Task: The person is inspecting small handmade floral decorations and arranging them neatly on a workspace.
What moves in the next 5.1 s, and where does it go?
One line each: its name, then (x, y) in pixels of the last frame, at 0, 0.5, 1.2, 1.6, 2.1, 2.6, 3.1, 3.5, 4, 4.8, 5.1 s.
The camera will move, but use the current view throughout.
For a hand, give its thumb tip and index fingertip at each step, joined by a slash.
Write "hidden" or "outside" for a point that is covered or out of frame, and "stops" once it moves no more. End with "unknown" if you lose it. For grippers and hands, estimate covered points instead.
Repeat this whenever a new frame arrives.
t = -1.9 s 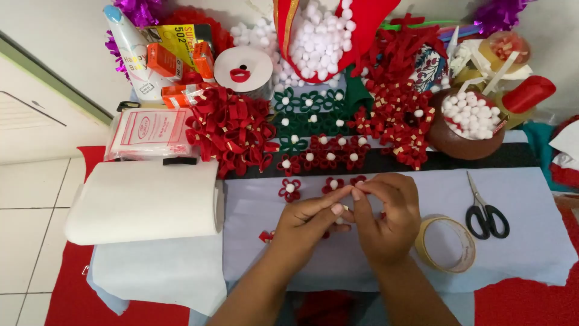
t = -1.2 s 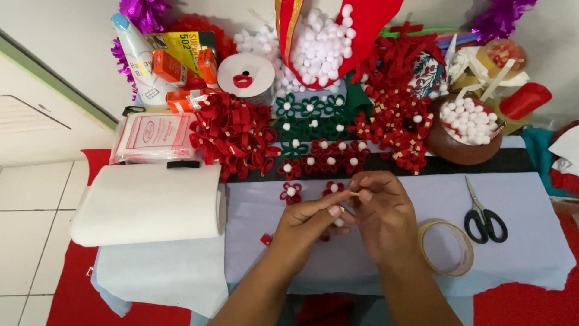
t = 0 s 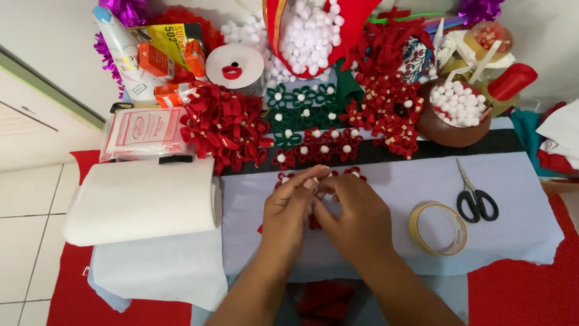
small white pom-pom: (315, 183) (348, 175) (352, 177) (350, 177) (349, 177) (347, 177) (346, 176) (344, 177) (342, 179) (338, 184) (340, 184)
left hand: (311, 181)/(320, 163) (315, 186)/(327, 176) (331, 196)/(340, 179) (329, 196)/(339, 180) (332, 197)/(339, 179) (333, 197)/(340, 178) (334, 198)/(342, 177) (334, 197)/(340, 175) (330, 196)/(339, 178) (323, 192)/(336, 180) (324, 193)/(337, 180)
right hand: (313, 196)/(322, 189) (351, 176)/(349, 173) (356, 181)/(358, 174) (355, 178)/(357, 173) (353, 179)/(354, 174) (351, 179)/(352, 174) (350, 180)/(352, 173) (347, 181)/(350, 175) (348, 182)/(345, 174) (346, 186)/(342, 179) (343, 186)/(339, 175)

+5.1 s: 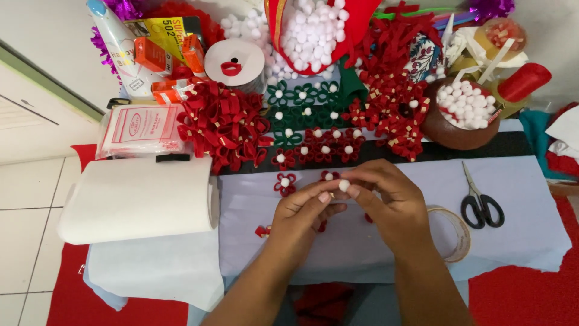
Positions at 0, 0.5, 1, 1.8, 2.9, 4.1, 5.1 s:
small white pom-pom: (344, 185) (346, 183) (345, 183) (351, 186) (341, 181) (337, 183) (326, 214)
left hand: (328, 194)/(341, 181) (333, 199)/(340, 178) (334, 199)/(340, 176) (335, 202)/(344, 182) (323, 195)/(329, 176) (317, 192)/(325, 173) (294, 192)/(306, 176)
right hand: (348, 187)/(343, 175) (351, 185)/(347, 180) (348, 183)/(345, 178) (355, 186)/(351, 186) (345, 182)/(340, 176) (343, 184)/(338, 175) (333, 208)/(323, 205)

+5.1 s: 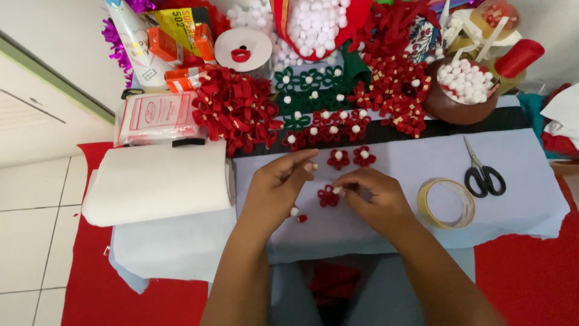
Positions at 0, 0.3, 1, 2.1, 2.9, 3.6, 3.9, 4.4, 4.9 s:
left hand: (309, 166)/(318, 151) (308, 168)/(319, 156) (314, 183)/(322, 164) (312, 184)/(325, 163) (311, 183)/(323, 161) stops
right hand: (343, 184)/(334, 181) (334, 185)/(328, 186) (342, 183)/(334, 186) (338, 184)/(331, 189) (332, 186)/(326, 191) (327, 188)/(323, 192) (342, 186)/(336, 187) (328, 202)/(343, 198) (331, 201)/(344, 198)

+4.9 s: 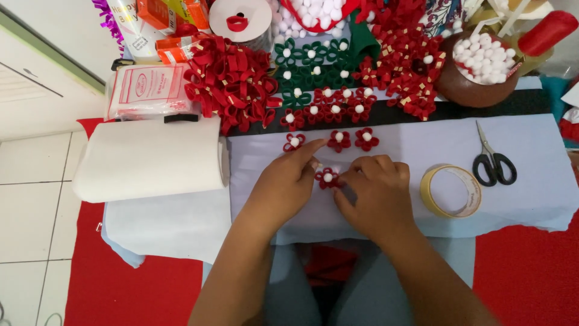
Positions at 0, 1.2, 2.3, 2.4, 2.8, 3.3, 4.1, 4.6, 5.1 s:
small white pom-pom: (327, 177) (327, 177) (330, 175) (336, 170) (360, 150) (392, 125) (389, 117) (386, 111) (385, 113)
red ribbon flower: (327, 178) (330, 175) (330, 175) (325, 177) (336, 169) (391, 125) (387, 117) stops
left hand: (311, 165)/(322, 143) (319, 167)/(333, 143) (305, 143)/(320, 122) (298, 138)/(310, 116) (286, 134)/(297, 116) (285, 134)/(300, 118) (286, 132)/(302, 120) stops
right hand: (332, 186)/(346, 184) (338, 186)/(352, 179) (331, 187)/(330, 165) (322, 188)/(325, 167) (322, 185)/(320, 178) (379, 132)/(380, 120) (378, 129)/(379, 109) (376, 122)/(376, 105) (380, 123)/(375, 102)

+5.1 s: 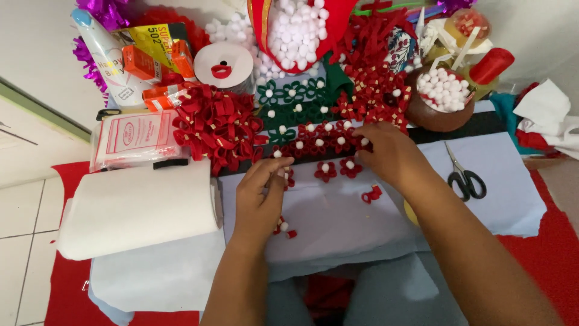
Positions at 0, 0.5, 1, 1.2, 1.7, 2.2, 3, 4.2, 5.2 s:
red ribbon loop cluster: (371, 194) (371, 194) (371, 194) (371, 194) (371, 194) (371, 194) (371, 194) (371, 194) (337, 207)
left hand: (277, 171)/(293, 160) (278, 171)/(292, 160) (278, 171)/(295, 160) (278, 173)/(295, 161) (279, 171)/(295, 161) (278, 171)/(295, 161) (282, 172)/(297, 161) (287, 175)/(301, 165) (325, 208)/(330, 198)
right hand: (361, 150)/(354, 132) (359, 150)/(357, 141) (370, 154)/(357, 127) (375, 152)/(359, 125) (378, 147)/(362, 140) (397, 146)/(379, 133) (377, 160)/(362, 155) (385, 191)/(377, 179) (329, 213)/(329, 200)

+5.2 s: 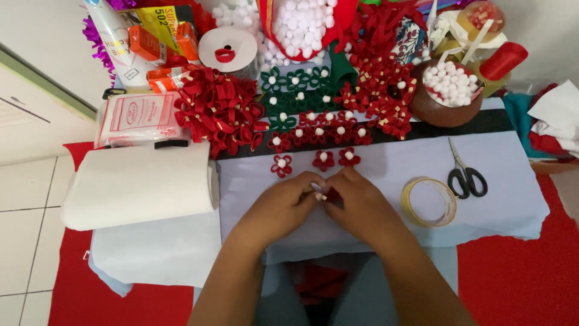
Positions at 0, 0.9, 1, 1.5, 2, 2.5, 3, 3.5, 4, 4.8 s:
small white pom-pom: (277, 211) (277, 211) (277, 211) (277, 211) (277, 211) (277, 211) (277, 211) (303, 230) (322, 222) (353, 210)
small red ribbon piece: (271, 211) (271, 211) (271, 211) (271, 211) (271, 211) (271, 211) (271, 211) (303, 223) (360, 185) (350, 202)
left hand: (318, 195)/(324, 186) (307, 173)/(321, 163) (307, 173)/(319, 164) (315, 184)/(323, 174) (320, 186)/(325, 183) (316, 171)/(327, 165) (284, 165)/(295, 160) (276, 170)/(283, 164) (324, 179)/(333, 170) (324, 179)/(325, 165)
right hand: (324, 202)/(325, 190) (339, 194)/(326, 189) (342, 191)/(327, 188) (345, 190)/(332, 186) (348, 187)/(334, 187) (347, 187)/(335, 187) (299, 236)/(305, 216) (302, 229)/(301, 219) (357, 186)/(360, 163) (358, 185)/(350, 179)

